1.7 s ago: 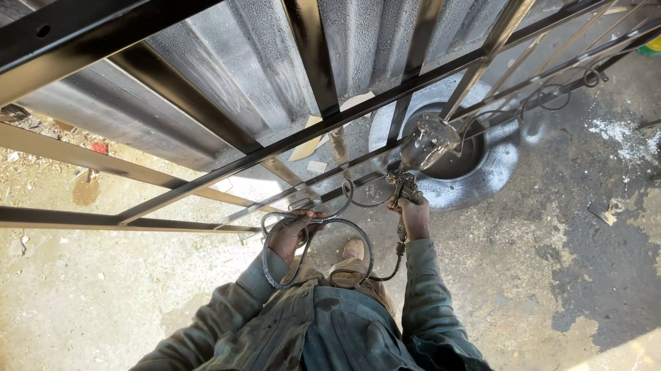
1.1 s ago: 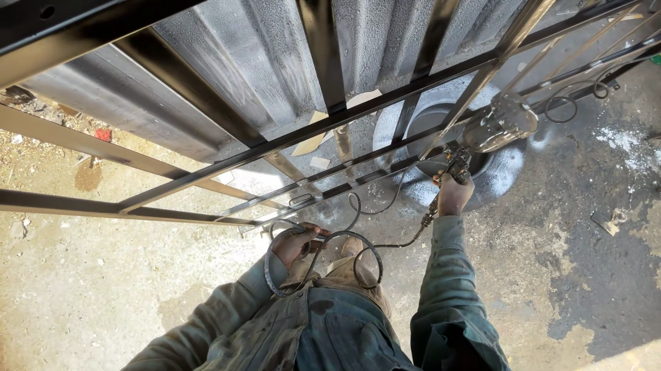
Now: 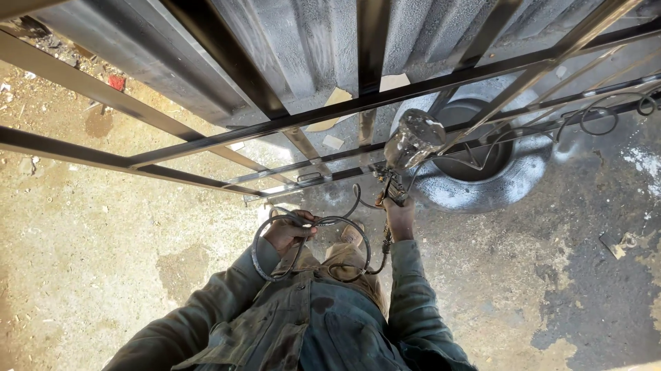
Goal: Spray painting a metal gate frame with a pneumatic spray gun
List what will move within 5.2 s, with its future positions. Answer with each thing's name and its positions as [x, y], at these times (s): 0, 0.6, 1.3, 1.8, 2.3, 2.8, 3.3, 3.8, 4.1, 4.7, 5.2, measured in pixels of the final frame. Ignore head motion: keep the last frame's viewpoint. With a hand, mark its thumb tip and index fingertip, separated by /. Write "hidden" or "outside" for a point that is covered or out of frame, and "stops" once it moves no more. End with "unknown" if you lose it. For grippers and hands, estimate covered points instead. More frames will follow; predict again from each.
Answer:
pneumatic spray gun with paint cup: [406, 157] [387, 159] [340, 169] [344, 172] [294, 182] [297, 182] [265, 186] [242, 187] [248, 192] [276, 206] [280, 192]
coiled black air hose: [312, 237] [276, 238] [234, 252] [210, 257] [194, 257] [178, 261] [177, 261] [173, 264] [173, 263] [176, 260] [182, 265]
left hand: [318, 228]/[313, 218] [284, 230]/[279, 219] [241, 243]/[238, 234] [216, 248]/[213, 240] [203, 248]/[199, 238] [190, 248]/[187, 238] [188, 251]/[182, 247] [185, 253]/[179, 249] [186, 252]/[179, 248] [192, 249]/[187, 244] [192, 253]/[187, 248]
right hand: [384, 200]/[383, 194] [364, 202]/[360, 196] [316, 209]/[312, 204] [313, 206]/[310, 200] [270, 219]/[267, 215] [271, 219]/[268, 214] [243, 224]/[239, 221] [225, 232]/[220, 228] [222, 231]/[233, 231] [229, 235]/[247, 227] [253, 229]/[264, 224]

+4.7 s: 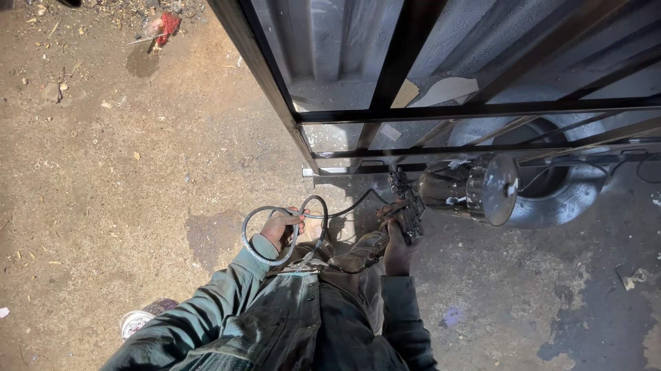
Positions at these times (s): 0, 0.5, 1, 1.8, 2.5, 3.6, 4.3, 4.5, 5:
pneumatic spray gun with paint cup: [446, 192] [411, 177] [327, 209] [348, 188] [386, 187] [418, 174] [525, 206] [499, 194] [520, 201]
coiled black air hose: [288, 226] [292, 232] [258, 243] [302, 238] [304, 234] [315, 230] [328, 216] stops
left hand: [306, 218]/[300, 211] [304, 222]/[297, 215] [305, 227]/[300, 219] [309, 232]/[301, 223] [312, 229]/[306, 219] [323, 229]/[317, 216] [343, 208]/[339, 198] stops
right hand: [384, 212]/[400, 206] [374, 209]/[384, 205] [357, 219]/[362, 197] [366, 219]/[373, 196] [390, 222]/[394, 208] [412, 216]/[420, 202] [456, 216]/[468, 215] [443, 204]/[452, 208] [451, 216]/[452, 214]

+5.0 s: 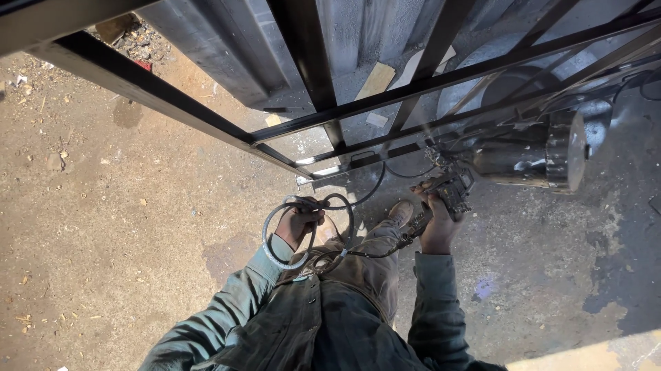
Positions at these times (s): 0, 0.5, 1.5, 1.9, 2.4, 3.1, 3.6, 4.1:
pneumatic spray gun with paint cup: [494, 165] [459, 164] [498, 166] [563, 174] [509, 169] [586, 159] [526, 160] [528, 157]
coiled black air hose: [310, 223] [310, 223] [323, 219] stops
left hand: [325, 212]/[318, 204] [324, 212]/[317, 203] [335, 210]/[328, 200] [343, 206]/[335, 196] stops
right hand: [429, 196]/[430, 193] [415, 198]/[413, 192] [444, 186]/[445, 183] [483, 182]/[493, 174] [459, 180]/[467, 181] [504, 172]/[515, 161] [474, 178]/[477, 176] [466, 178]/[472, 178]

